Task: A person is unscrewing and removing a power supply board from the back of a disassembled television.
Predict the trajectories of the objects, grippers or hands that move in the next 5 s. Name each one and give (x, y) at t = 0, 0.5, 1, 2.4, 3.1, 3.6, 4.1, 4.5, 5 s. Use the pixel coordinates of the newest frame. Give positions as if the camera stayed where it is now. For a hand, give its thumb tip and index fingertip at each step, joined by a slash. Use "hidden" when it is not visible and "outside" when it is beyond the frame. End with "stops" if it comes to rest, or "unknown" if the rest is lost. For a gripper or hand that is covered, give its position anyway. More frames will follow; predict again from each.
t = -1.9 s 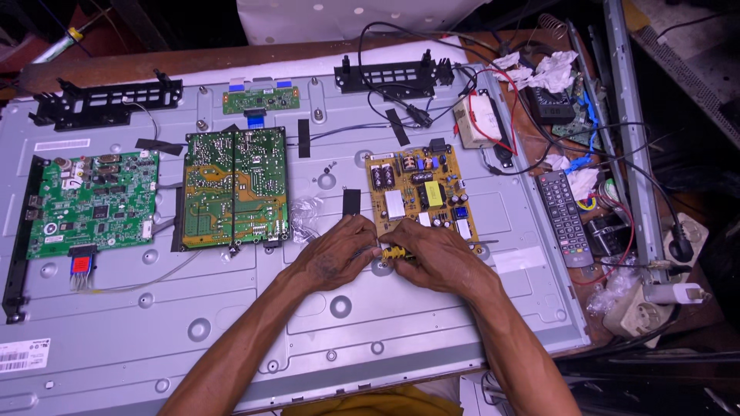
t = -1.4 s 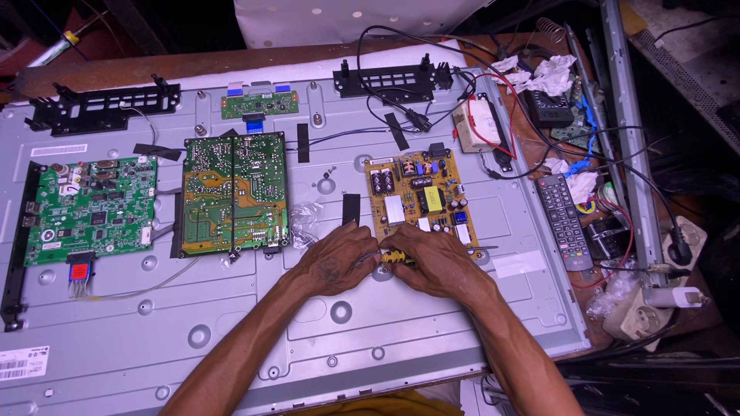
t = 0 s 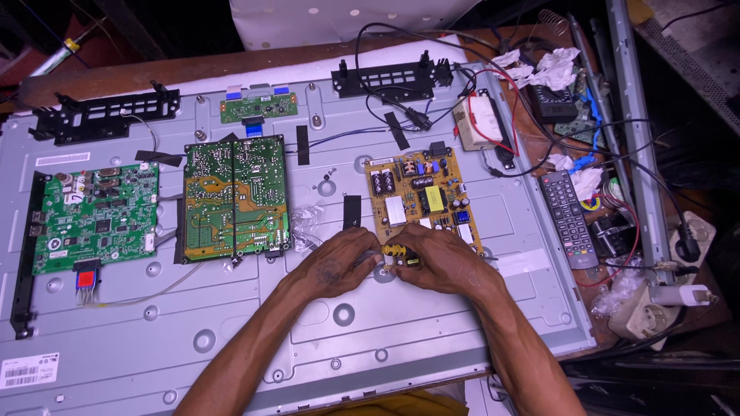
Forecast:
right hand: (398, 269)/(389, 246) (406, 272)/(390, 243) (401, 255)/(389, 246) (391, 271)/(387, 251) (391, 265)/(392, 250) (395, 269)/(393, 252) (389, 270)/(390, 249) (389, 268)/(391, 249) (400, 270)/(392, 253)

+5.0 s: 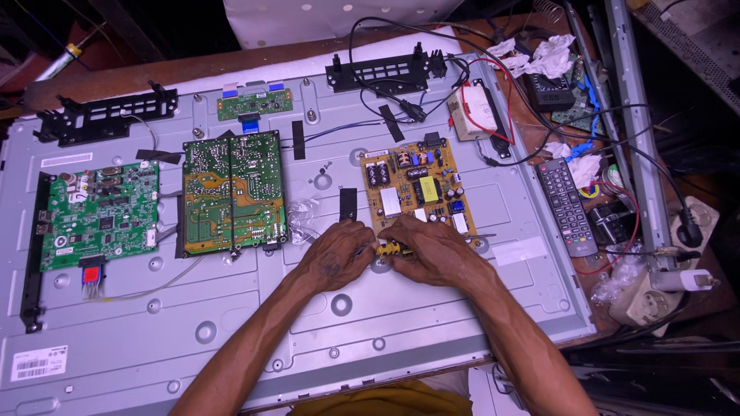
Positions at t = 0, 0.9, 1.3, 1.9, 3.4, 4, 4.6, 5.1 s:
left hand: (373, 246)/(365, 253) (374, 246)/(367, 256) (374, 251)/(367, 254) (375, 248)/(366, 256) (372, 246)/(364, 253) (376, 259)/(367, 248) (383, 260)/(379, 245) (378, 261)/(372, 248)

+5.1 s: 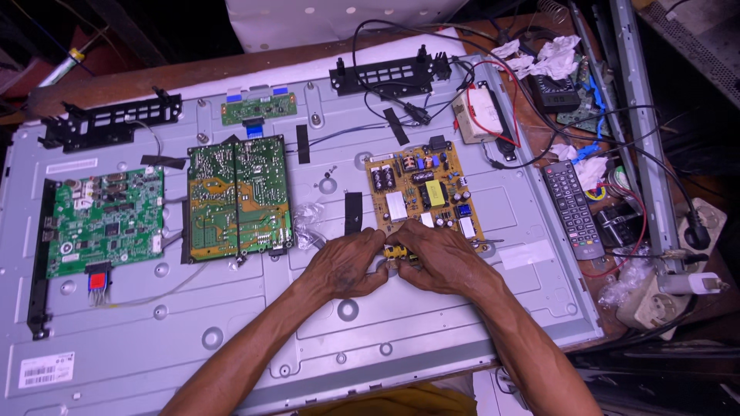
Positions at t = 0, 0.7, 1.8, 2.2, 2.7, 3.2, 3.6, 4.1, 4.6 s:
yellow and black screwdriver: (422, 250) (421, 248) (423, 247) (421, 247) (421, 247) (423, 248) (424, 252) (433, 243) (426, 336)
left hand: (386, 266)/(379, 252) (379, 257)/(375, 251) (375, 253)/(373, 249) (376, 251)/(379, 247) (378, 251)/(383, 248) (377, 255)/(379, 245) (376, 253)/(379, 248) (378, 254)/(379, 247) (384, 264)/(386, 240)
right hand: (400, 263)/(394, 247) (403, 263)/(394, 241) (402, 263)/(393, 246) (402, 267)/(391, 243) (397, 269)/(392, 247) (398, 271)/(396, 237) (403, 269)/(392, 242) (412, 247)/(393, 223) outside/(425, 367)

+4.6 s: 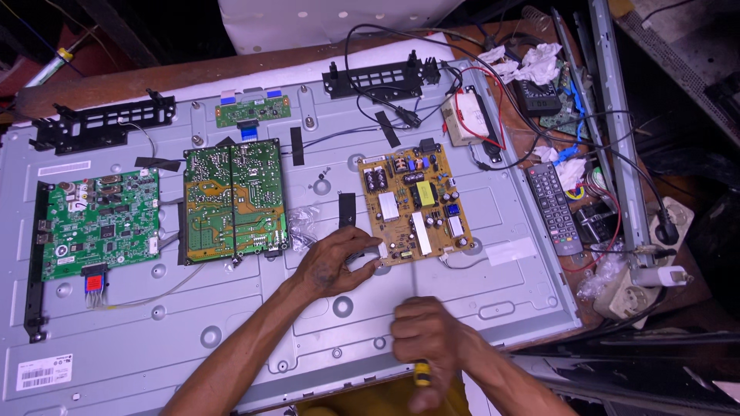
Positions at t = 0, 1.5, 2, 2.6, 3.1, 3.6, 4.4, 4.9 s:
yellow and black screwdriver: (419, 329) (360, 330) (407, 324) (410, 319) (403, 325) (401, 325) (410, 323) (419, 318)
left hand: (377, 263)/(379, 240) (386, 273)/(379, 244) (361, 212)/(366, 188) (385, 217)/(367, 166) (393, 230)/(373, 169) (388, 223)/(373, 171) (383, 226)/(370, 170) (374, 266)/(375, 242)
right hand: (414, 410)/(418, 359) (351, 325)/(358, 322) (399, 302)/(390, 269) (401, 298)/(393, 266) (392, 295)/(385, 267) (390, 291)/(386, 260) (393, 294)/(388, 259) (401, 293)/(393, 260)

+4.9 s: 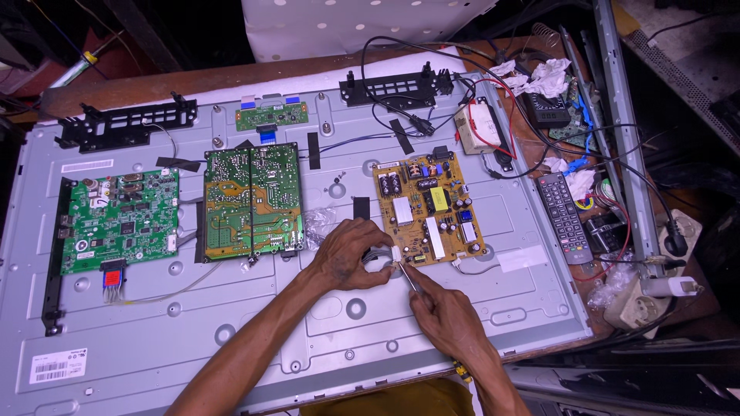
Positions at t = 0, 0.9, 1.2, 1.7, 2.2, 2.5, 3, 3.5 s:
yellow and black screwdriver: (432, 321) (432, 319) (446, 321) (524, 228) (515, 225) (516, 226) (513, 221) (508, 224)
left hand: (388, 269)/(390, 245) (379, 259)/(382, 247) (364, 234)/(368, 210) (346, 216)/(362, 197) (359, 224)/(365, 221) (347, 188)/(354, 183) (365, 211)/(374, 208) (373, 240)/(379, 211)
right hand: (415, 296)/(407, 263) (418, 293)/(407, 265) (423, 294)/(412, 265) (509, 207)/(507, 180) (503, 206)/(502, 183) (502, 205)/(502, 182) (499, 203)/(501, 178) (487, 201)/(478, 194)

